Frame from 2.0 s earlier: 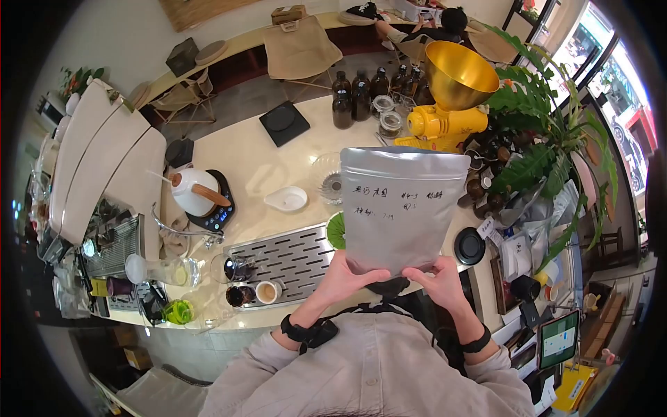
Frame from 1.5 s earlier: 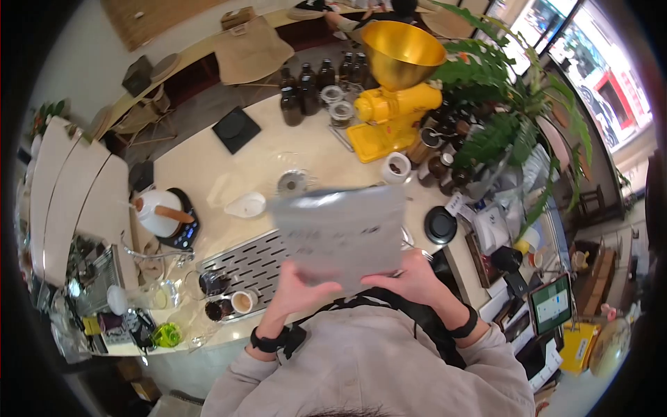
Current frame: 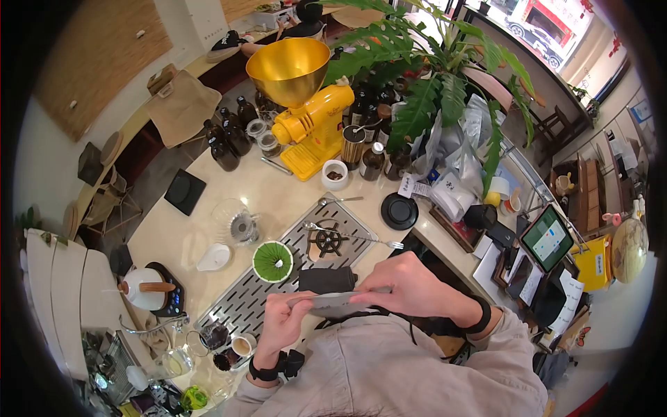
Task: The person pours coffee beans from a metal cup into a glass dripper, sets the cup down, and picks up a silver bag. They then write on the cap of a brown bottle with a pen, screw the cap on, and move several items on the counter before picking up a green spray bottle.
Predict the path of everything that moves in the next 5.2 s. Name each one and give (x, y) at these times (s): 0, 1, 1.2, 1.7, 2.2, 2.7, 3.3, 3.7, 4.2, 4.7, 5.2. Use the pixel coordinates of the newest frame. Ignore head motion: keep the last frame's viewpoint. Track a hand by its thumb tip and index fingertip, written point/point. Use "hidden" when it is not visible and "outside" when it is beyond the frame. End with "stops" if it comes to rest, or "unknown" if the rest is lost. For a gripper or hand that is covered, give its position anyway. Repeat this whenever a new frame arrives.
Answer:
silver foil bag: (336, 304) (473, 121) (459, 153) stops
ribbed glass dripper: (236, 221) (236, 221) (236, 221) (236, 221) (236, 221) (236, 221) (344, 229) outside hidden hidden hidden
left hand: (313, 301)/(315, 296) (289, 278)/(302, 280) (281, 284)/(295, 286) (261, 311)/(270, 308) (242, 352)/(248, 347) (245, 330)/(250, 327) (275, 334)/(282, 335) (337, 345)/(338, 346) (397, 380)/(399, 381) (423, 414)/(419, 412) (414, 392)/(410, 394)
right hand: (357, 301)/(360, 296) (466, 138)/(477, 145) (463, 141)/(478, 137) (308, 273)/(293, 249) (276, 280)/(259, 249) (260, 219)/(260, 214) (373, 268)/(372, 264) outside unknown

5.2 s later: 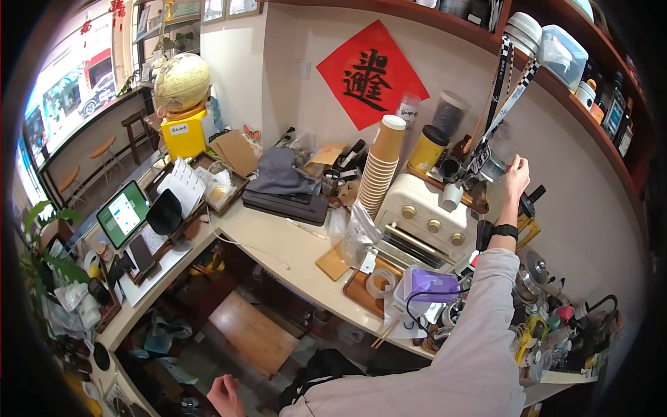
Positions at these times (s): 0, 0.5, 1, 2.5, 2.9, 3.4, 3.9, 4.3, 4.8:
left hand: (220, 377)/(229, 378) (206, 386)/(214, 389) outside unknown
right hand: (517, 154)/(515, 159) (538, 153)/(545, 157) (133, 199)/(128, 174) outside unknown

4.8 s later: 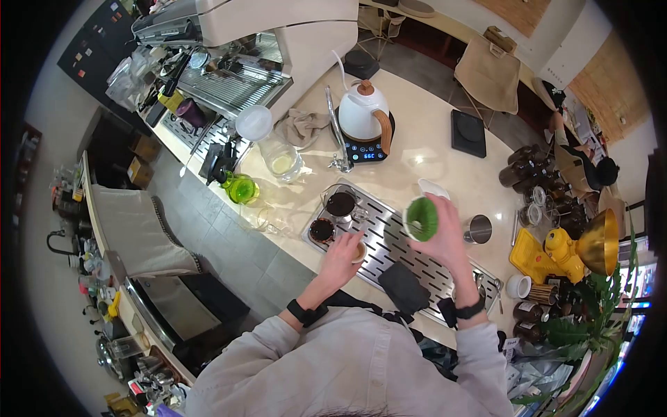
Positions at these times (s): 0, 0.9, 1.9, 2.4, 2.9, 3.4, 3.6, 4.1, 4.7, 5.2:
green ceramic dripper: (422, 219) (384, 183) stops
white ceramic bean dish: (432, 189) (432, 189) (380, 230) stops
dark folded cloth: (403, 288) (403, 288) (403, 288) (403, 288) (403, 284) (452, 263) (427, 273) (422, 281) stops
metal cup: (477, 229) (477, 229) (477, 229) (477, 229) (477, 229) (477, 229) (477, 229) (478, 228) (422, 203) (420, 201)
left hand: (359, 262)/(362, 232) (361, 263)/(364, 232) (359, 263)/(365, 233) (360, 265)/(366, 234) (361, 264)/(364, 231) (362, 270)/(364, 233) (364, 268)/(365, 232) (361, 269)/(364, 232) (358, 270)/(356, 235) (354, 271)/(356, 257)
right hand: (415, 240)/(430, 195) (375, 205)/(388, 167) (377, 247)/(387, 220) (398, 257)/(412, 234) (400, 300)/(402, 281) (446, 272)/(455, 258) (417, 287)/(426, 270) (460, 234)/(487, 224) (408, 218)/(435, 196) (408, 294)/(424, 278)

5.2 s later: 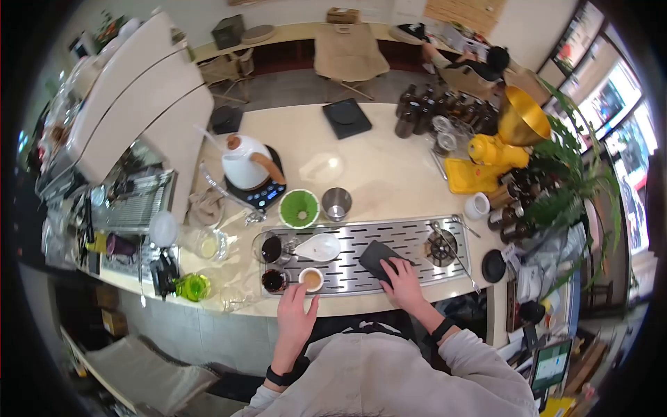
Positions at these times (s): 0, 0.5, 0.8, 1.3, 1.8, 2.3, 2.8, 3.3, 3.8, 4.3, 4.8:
dark folded cloth: (382, 262) (402, 270) (409, 274) stops
left hand: (316, 297)/(309, 285) (354, 307)/(355, 301) (364, 303)/(363, 297) (413, 307)/(412, 300) (391, 317)/(386, 311) (387, 315)/(381, 309) (390, 314)/(384, 312) (341, 331)/(335, 330) (215, 389)/(211, 386) (183, 375)/(180, 372) (155, 365)/(152, 361)
right hand: (382, 282)/(384, 261) (398, 290)/(406, 271) (413, 293)/(415, 275) (460, 272)/(462, 266) (457, 249)/(459, 244) (460, 247)/(461, 247) (462, 244)/(463, 240) (395, 294)/(396, 291) (256, 374)/(251, 370) (156, 304)/(147, 286) (156, 295)/(154, 293)

